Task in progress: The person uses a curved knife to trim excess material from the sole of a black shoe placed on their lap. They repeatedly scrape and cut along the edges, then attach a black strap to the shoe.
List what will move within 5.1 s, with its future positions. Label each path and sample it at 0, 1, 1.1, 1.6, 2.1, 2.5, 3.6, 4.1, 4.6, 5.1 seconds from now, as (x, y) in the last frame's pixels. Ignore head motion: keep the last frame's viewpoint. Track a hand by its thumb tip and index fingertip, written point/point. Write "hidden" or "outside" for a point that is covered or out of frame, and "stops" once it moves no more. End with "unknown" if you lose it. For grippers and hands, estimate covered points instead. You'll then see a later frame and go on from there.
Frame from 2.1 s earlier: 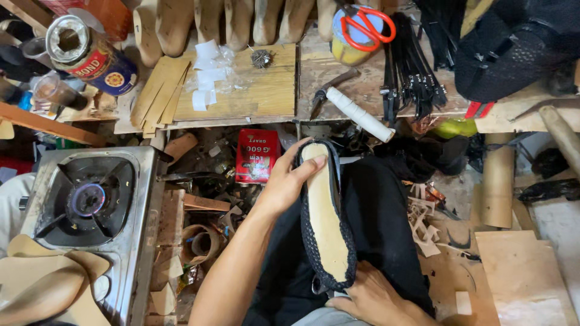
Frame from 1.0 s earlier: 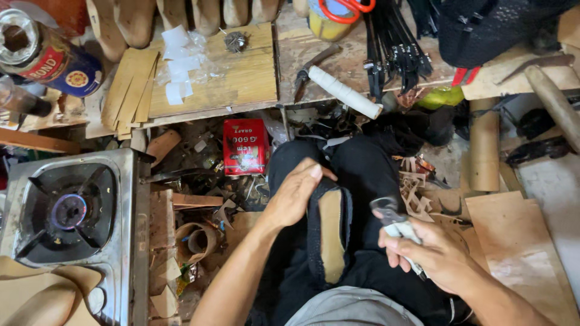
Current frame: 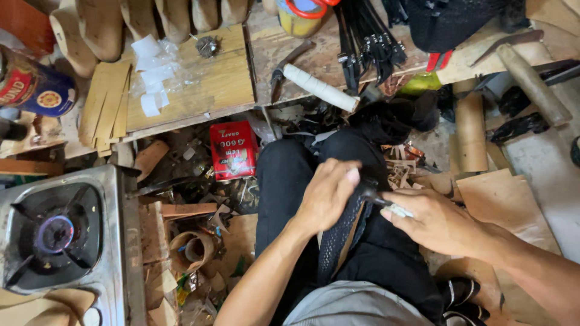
black mesh shoe on a wooden last: (343, 228) (326, 165) (323, 165) (325, 154) (335, 147) (338, 146) (319, 149) (317, 156) (344, 149) (323, 163)
lasting pliers with white-wrapped handles: (390, 206) (343, 202) (341, 200) (336, 189) (360, 171) (368, 168) (344, 167) (345, 179) (337, 220) (359, 217)
left hand: (353, 177)/(356, 166) (307, 197)/(305, 171) (306, 197)/(305, 172) (318, 171)/(320, 151) (326, 164)/(334, 140) (333, 153)/(333, 134) (307, 174)/(306, 136) (310, 180)/(306, 141) (356, 152)/(360, 127) (299, 187)/(287, 164)
right hand: (386, 215)/(381, 195) (343, 206)/(338, 191) (341, 208)/(333, 185) (345, 194)/(341, 176) (367, 178)/(363, 158) (365, 175)/(363, 166) (339, 172)/(343, 168) (333, 180)/(335, 176) (327, 223)/(335, 220) (351, 219)/(351, 225)

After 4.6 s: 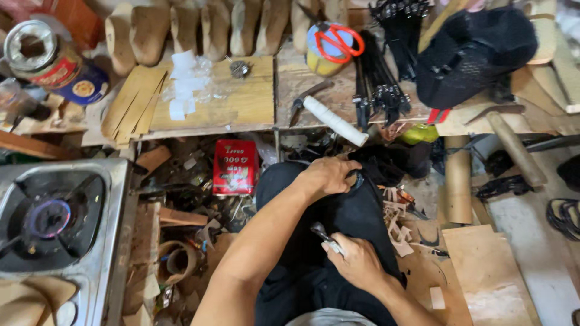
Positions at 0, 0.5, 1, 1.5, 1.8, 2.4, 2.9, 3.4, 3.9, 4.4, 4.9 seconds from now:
black mesh shoe on a wooden last: (349, 179) (332, 186) (325, 199) (324, 199) (330, 194) (328, 187) (331, 181) (320, 182) (322, 179) (320, 179) (340, 186)
lasting pliers with white-wrapped handles: (333, 245) (354, 245) (328, 241) (322, 239) (340, 235) (350, 215) (360, 199) (348, 200) (352, 203) (356, 191) (336, 208)
left hand: (359, 183)/(365, 163) (308, 205)/(300, 183) (296, 232)/(306, 205) (310, 218)/(312, 195) (313, 216)/(317, 190) (314, 196)/(317, 172) (314, 191)/(317, 168) (278, 198)/(284, 181) (277, 192)/(284, 176) (299, 208)/(282, 167) (314, 225)/(312, 181)
right hand: (325, 246)/(332, 244) (346, 245)/(346, 251) (328, 249)/(327, 225) (324, 245)/(326, 236) (336, 232)/(327, 225) (343, 211)/(349, 206) (351, 196)/(356, 197) (343, 207)/(351, 211) (342, 199)/(342, 198) (349, 192)/(354, 196) (354, 220)/(334, 191)

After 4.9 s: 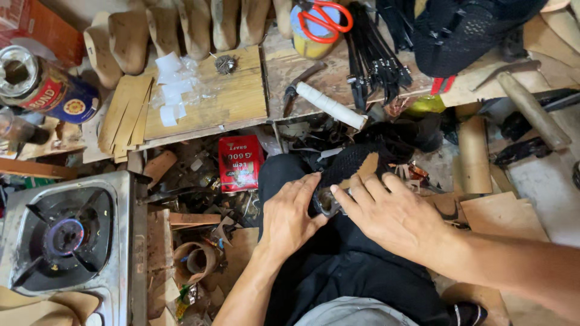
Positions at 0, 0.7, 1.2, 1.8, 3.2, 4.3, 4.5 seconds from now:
black mesh shoe on a wooden last: (346, 176) (331, 181) (301, 220) (278, 210) (362, 235) (348, 251) (348, 248)
lasting pliers with white-wrapped handles: (344, 199) (336, 195) (328, 155) (213, 45) (389, 213) (371, 230) (358, 229)
left hand: (324, 218)/(317, 174) (324, 213)/(305, 176) (271, 240)/(266, 196) (268, 187)/(259, 163) (349, 172)/(363, 182) (339, 201)/(343, 201) (340, 194)/(347, 196)
right hand: (364, 210)/(340, 182) (354, 196)/(327, 179) (336, 162)/(318, 147) (220, 46)/(222, 47) (389, 221)/(385, 225) (371, 239)/(369, 239) (353, 230)/(362, 230)

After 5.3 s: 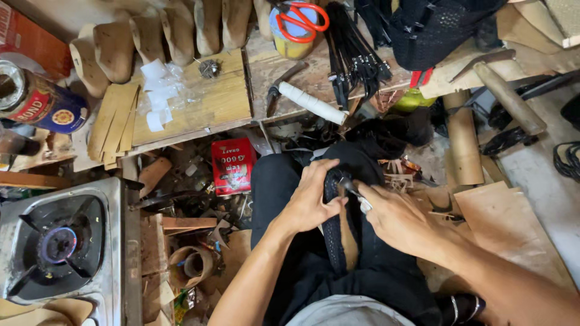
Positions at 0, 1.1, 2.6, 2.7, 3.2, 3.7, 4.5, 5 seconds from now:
black mesh shoe on a wooden last: (341, 226) (342, 229) (341, 234) (340, 237) (331, 224) (332, 226) (291, 183) (289, 181)
lasting pliers with white-wrapped handles: (362, 199) (366, 201) (351, 215) (352, 213) (368, 232) (351, 210) (321, 215) (314, 210)
left hand: (344, 203)/(337, 161) (344, 196)/(342, 161) (331, 207)/(340, 178) (329, 203)/(338, 182) (306, 167)/(323, 175) (307, 168)/(322, 174) (286, 209)/(276, 184) (290, 203)/(276, 181)
right hand: (367, 210)/(357, 182) (375, 213)/(361, 178) (354, 218)/(359, 211) (352, 218)/(358, 211) (349, 221)/(353, 216) (348, 216)/(358, 212) (316, 219)/(308, 194) (316, 220)/(303, 187)

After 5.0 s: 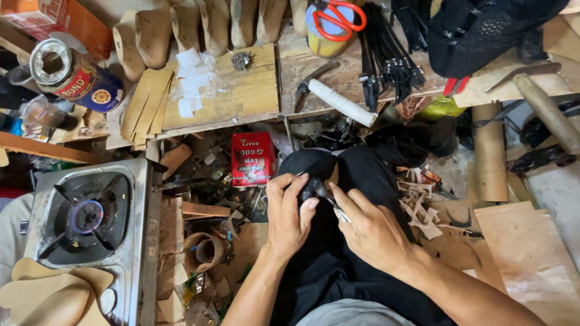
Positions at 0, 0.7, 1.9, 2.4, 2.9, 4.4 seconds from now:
black mesh shoe on a wooden last: (317, 177) (318, 175) (325, 187) (317, 177) stops
lasting pliers with white-wrapped handles: (336, 208) (329, 212) (387, 264) stops
left hand: (315, 200)/(304, 177) (305, 192)/(302, 170) (276, 179)/(289, 170) (299, 200)/(291, 163) (298, 200)/(290, 167) (296, 201)/(289, 173)
right hand: (340, 219)/(331, 185) (331, 219)/(322, 190) (350, 234)/(351, 204) (321, 194)/(319, 171) (288, 177)/(287, 170) (315, 118)/(314, 100)

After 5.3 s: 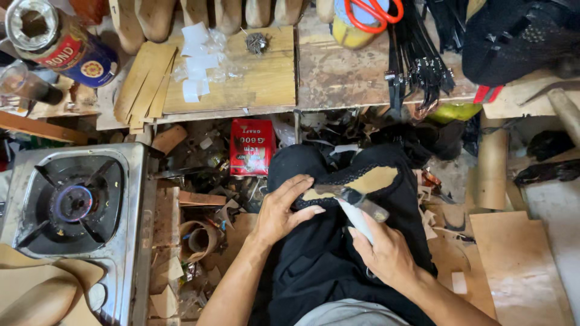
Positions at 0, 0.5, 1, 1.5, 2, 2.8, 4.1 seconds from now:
black mesh shoe on a wooden last: (352, 184) (351, 193) (349, 194) (348, 198) (353, 194) (363, 185) (293, 194)
curved-head hammer with white-wrapped handle: (361, 223) (357, 229) (354, 230) (350, 235) (360, 225) (413, 212) (369, 113)
left hand: (319, 212)/(311, 181) (320, 221)/(309, 185) (320, 222)/(302, 180) (317, 226)/(303, 184) (325, 222)/(307, 183) (338, 198)/(344, 163) (263, 191)/(317, 185)
right hand: (355, 238)/(357, 213) (354, 241)/(353, 219) (349, 242)/(349, 218) (354, 254)/(348, 220) (353, 243)/(355, 224) (410, 232)/(418, 218) (373, 132)/(374, 97)

